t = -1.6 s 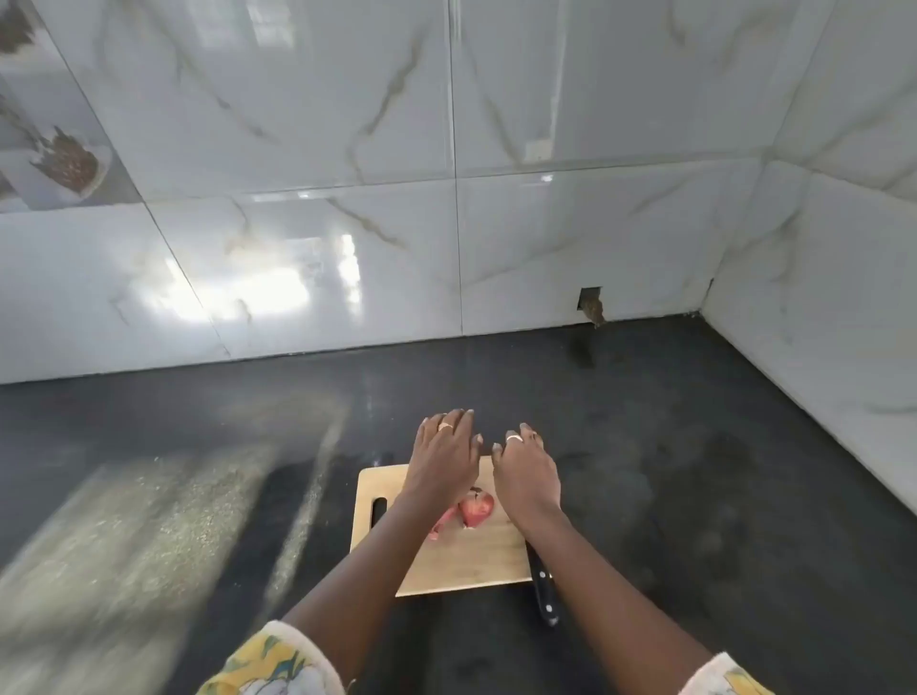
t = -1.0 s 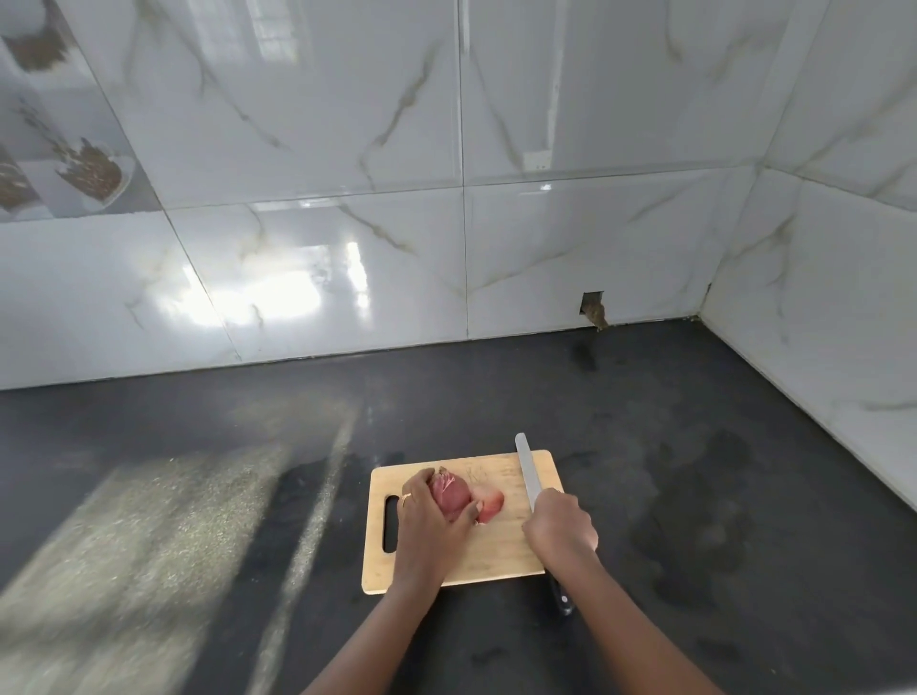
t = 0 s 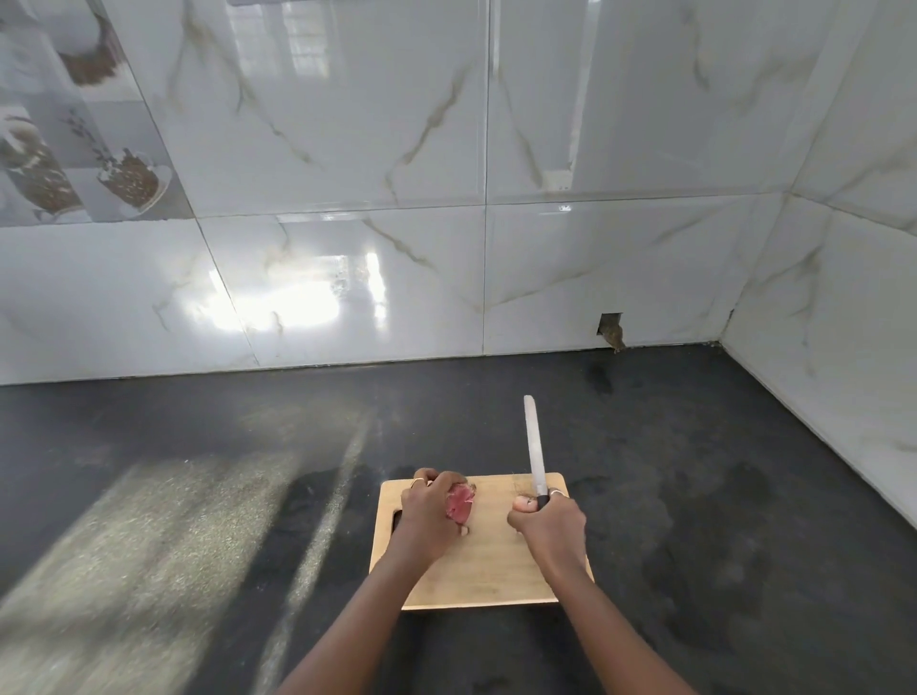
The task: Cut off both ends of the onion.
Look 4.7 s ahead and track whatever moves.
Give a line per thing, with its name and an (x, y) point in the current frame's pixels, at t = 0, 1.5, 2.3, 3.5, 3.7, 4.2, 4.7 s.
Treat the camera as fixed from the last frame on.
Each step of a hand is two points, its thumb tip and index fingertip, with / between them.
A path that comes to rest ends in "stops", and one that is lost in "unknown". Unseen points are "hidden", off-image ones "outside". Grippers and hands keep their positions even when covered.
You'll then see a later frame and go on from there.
black-handled knife: (540, 480) (491, 515) (481, 496) (499, 502) (493, 514) (481, 511) (481, 501)
left hand: (462, 523)/(467, 480) (459, 474)/(463, 470) (460, 473)/(461, 470) (456, 472)/(460, 470) (459, 478)/(462, 470) (454, 479)/(455, 471) (461, 477)/(460, 471)
right hand: (518, 507)/(528, 514) (498, 538)/(496, 521) (487, 519)/(483, 515) (492, 519)/(487, 535) (494, 525)/(491, 537) (491, 543)/(487, 530) (486, 536)/(482, 517)

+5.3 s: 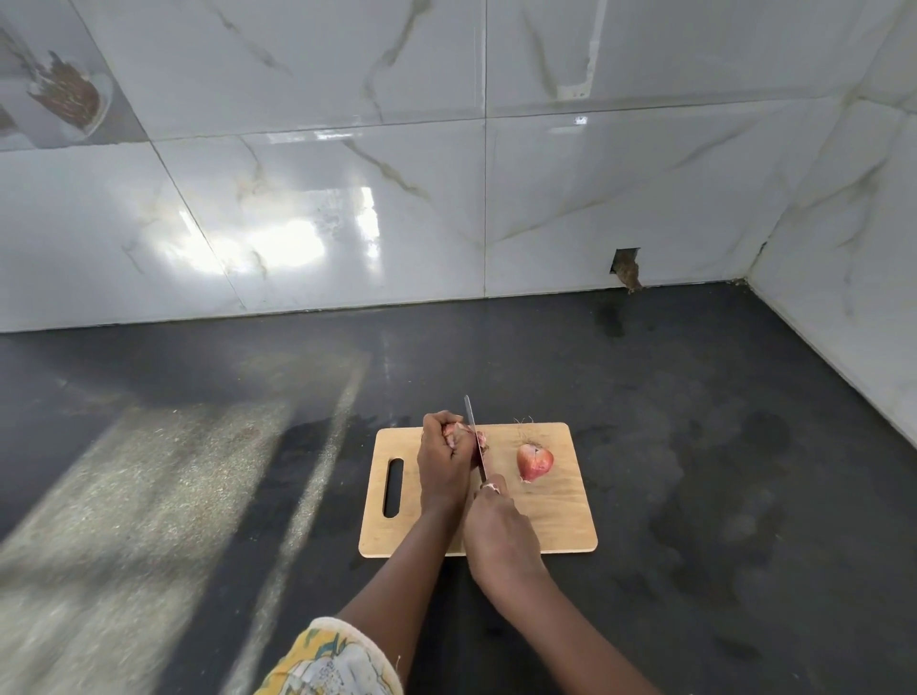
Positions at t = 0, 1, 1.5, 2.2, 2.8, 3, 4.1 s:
large red onion: (460, 441) (458, 442) (459, 441) (461, 443) (468, 448) (468, 446) (453, 461)
black-handled knife: (481, 466) (478, 465) (480, 473) (479, 481) (493, 463) (496, 462) (505, 410)
left hand: (461, 430)/(459, 421) (452, 430)/(450, 417) (455, 430)/(454, 418) (447, 427)/(450, 418) (480, 444)/(480, 425) (476, 474)/(468, 422) (473, 491)/(465, 447)
right hand: (483, 502)/(475, 492) (477, 490)/(484, 490) (492, 503)/(488, 484) (495, 517)/(491, 493) (501, 493)/(500, 487) (500, 487)/(500, 490) (482, 445)/(484, 459)

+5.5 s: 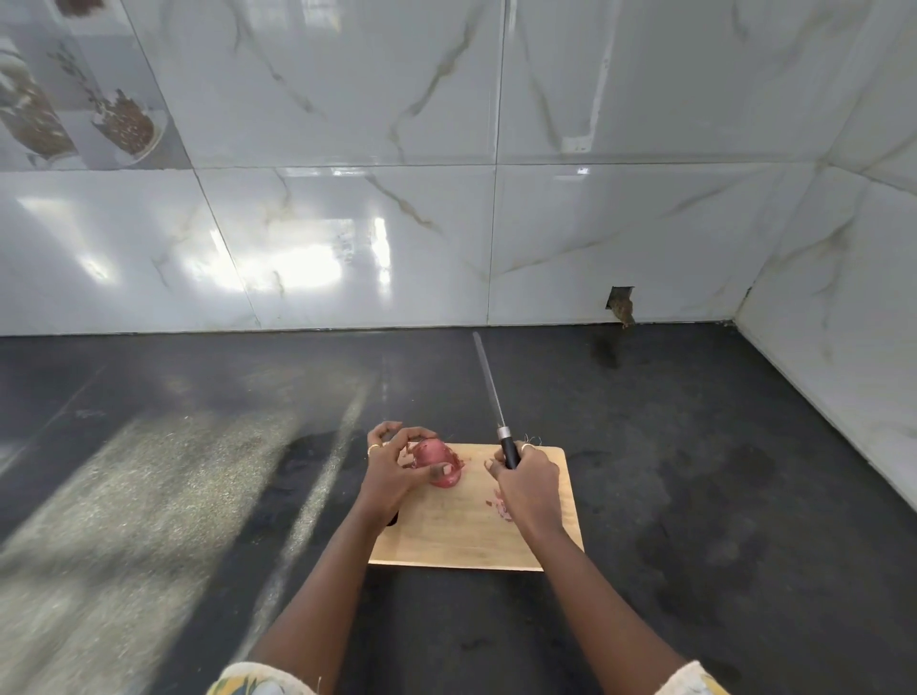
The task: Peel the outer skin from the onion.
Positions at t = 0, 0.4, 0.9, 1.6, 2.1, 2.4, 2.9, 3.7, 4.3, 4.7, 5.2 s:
large red onion: (436, 460) (444, 458) (446, 455) (450, 461) (456, 452) (456, 453) (456, 452) (453, 449) (455, 449) (461, 450) (454, 446)
black-handled knife: (502, 423) (501, 422) (483, 424) (508, 418) (477, 473) (476, 473) (474, 473) (472, 461) (473, 457) (478, 474) (475, 461)
left hand: (450, 471)/(438, 438) (458, 469)/(455, 432) (454, 468)/(440, 419) (449, 442)/(454, 428) (453, 439)/(458, 431) (460, 440)/(454, 430) (464, 441)/(451, 432) (458, 440)/(451, 432) (459, 441)/(453, 428) (471, 442)/(459, 430) (464, 439)/(451, 429)
right hand: (493, 461)/(498, 461) (475, 466)/(480, 466) (462, 470)/(469, 465) (484, 452)/(490, 457) (476, 487)/(473, 504) (481, 479)/(476, 499) (475, 471)/(471, 500) (474, 460)/(466, 491) (474, 454)/(466, 489) (483, 476)/(475, 507) (472, 458)/(462, 501)

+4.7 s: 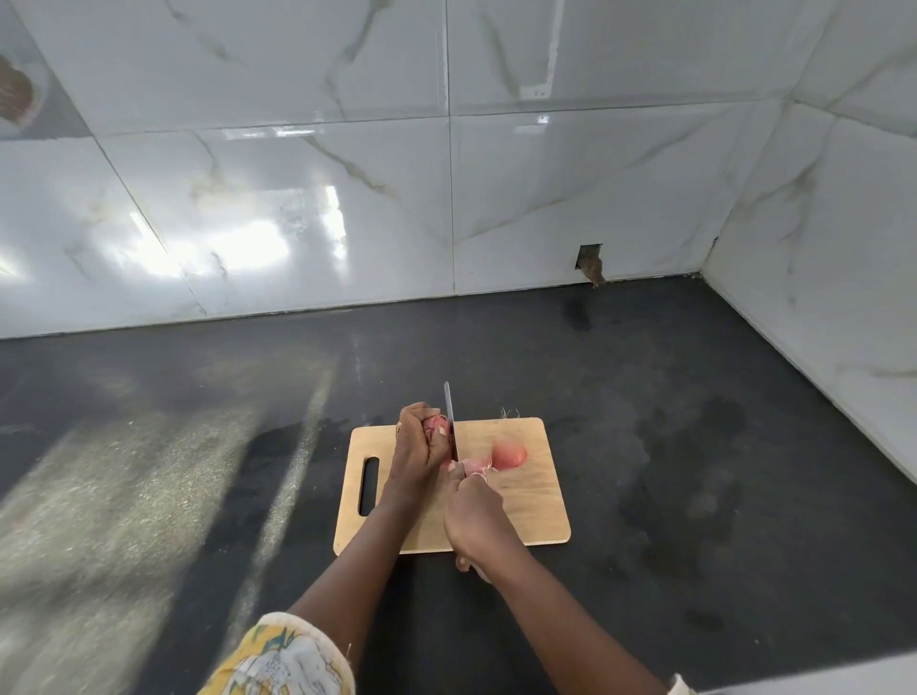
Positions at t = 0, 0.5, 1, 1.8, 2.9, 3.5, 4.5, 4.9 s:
left hand: (445, 422)/(433, 410) (438, 420)/(423, 410) (442, 417)/(427, 409) (433, 419)/(430, 414) (438, 420)/(430, 419) (440, 422)/(430, 417) (440, 428)/(431, 423) (424, 422)/(432, 414)
right hand: (461, 456)/(455, 487) (448, 439)/(441, 483) (454, 446)/(446, 476) (448, 460)/(446, 491) (456, 457)/(451, 472) (462, 480)/(458, 485) (464, 479)/(462, 480) (458, 458)/(461, 484)

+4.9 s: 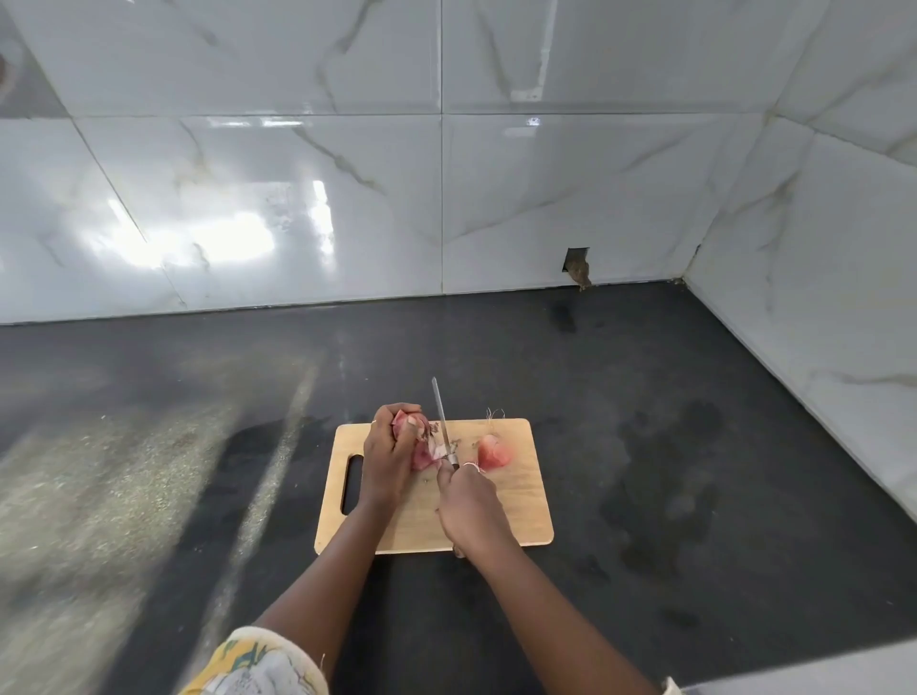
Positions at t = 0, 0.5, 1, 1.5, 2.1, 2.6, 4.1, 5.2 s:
large red onion: (411, 434) (413, 440) (422, 453) (422, 450) (399, 432) (413, 435) (415, 450) (412, 446)
black-handled knife: (449, 447) (458, 417) (473, 405) (494, 413) (494, 398) (449, 417) (428, 457) (464, 432)
left hand: (410, 421)/(418, 412) (404, 419)/(420, 413) (395, 431)/(427, 427) (448, 471)/(423, 431) (418, 432)/(395, 415) (419, 436)/(419, 429) (402, 442)/(398, 427) (396, 436)/(408, 419)
right hand: (443, 457)/(445, 483) (430, 440)/(442, 459) (459, 441)/(458, 446) (461, 454)/(460, 450) (487, 434)/(486, 443) (467, 459)/(463, 456) (431, 480)/(436, 478) (439, 470)/(447, 476)

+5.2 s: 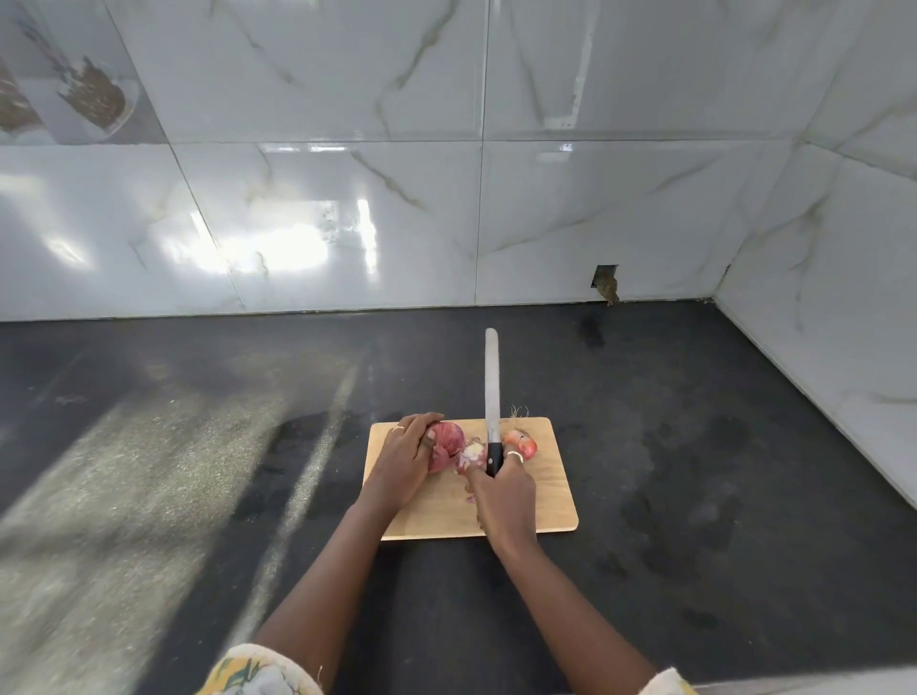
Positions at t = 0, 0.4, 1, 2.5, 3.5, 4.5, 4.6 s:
large red onion: (444, 440) (442, 447) (449, 448) (450, 442) (479, 420) stops
black-handled knife: (493, 427) (493, 414) (492, 417) (483, 418) (497, 404) (498, 422) (499, 421)
left hand: (430, 429)/(441, 415) (445, 455)/(440, 427) (452, 462)/(444, 431) (415, 449)/(422, 422) (425, 432)/(440, 406) (452, 432)/(447, 420) (449, 431)/(450, 425)
right hand: (469, 462)/(476, 467) (459, 434)/(474, 447) (461, 434)/(473, 446) (446, 443)/(461, 440) (489, 405)/(482, 424) (475, 398)/(473, 416) (474, 397)/(474, 418)

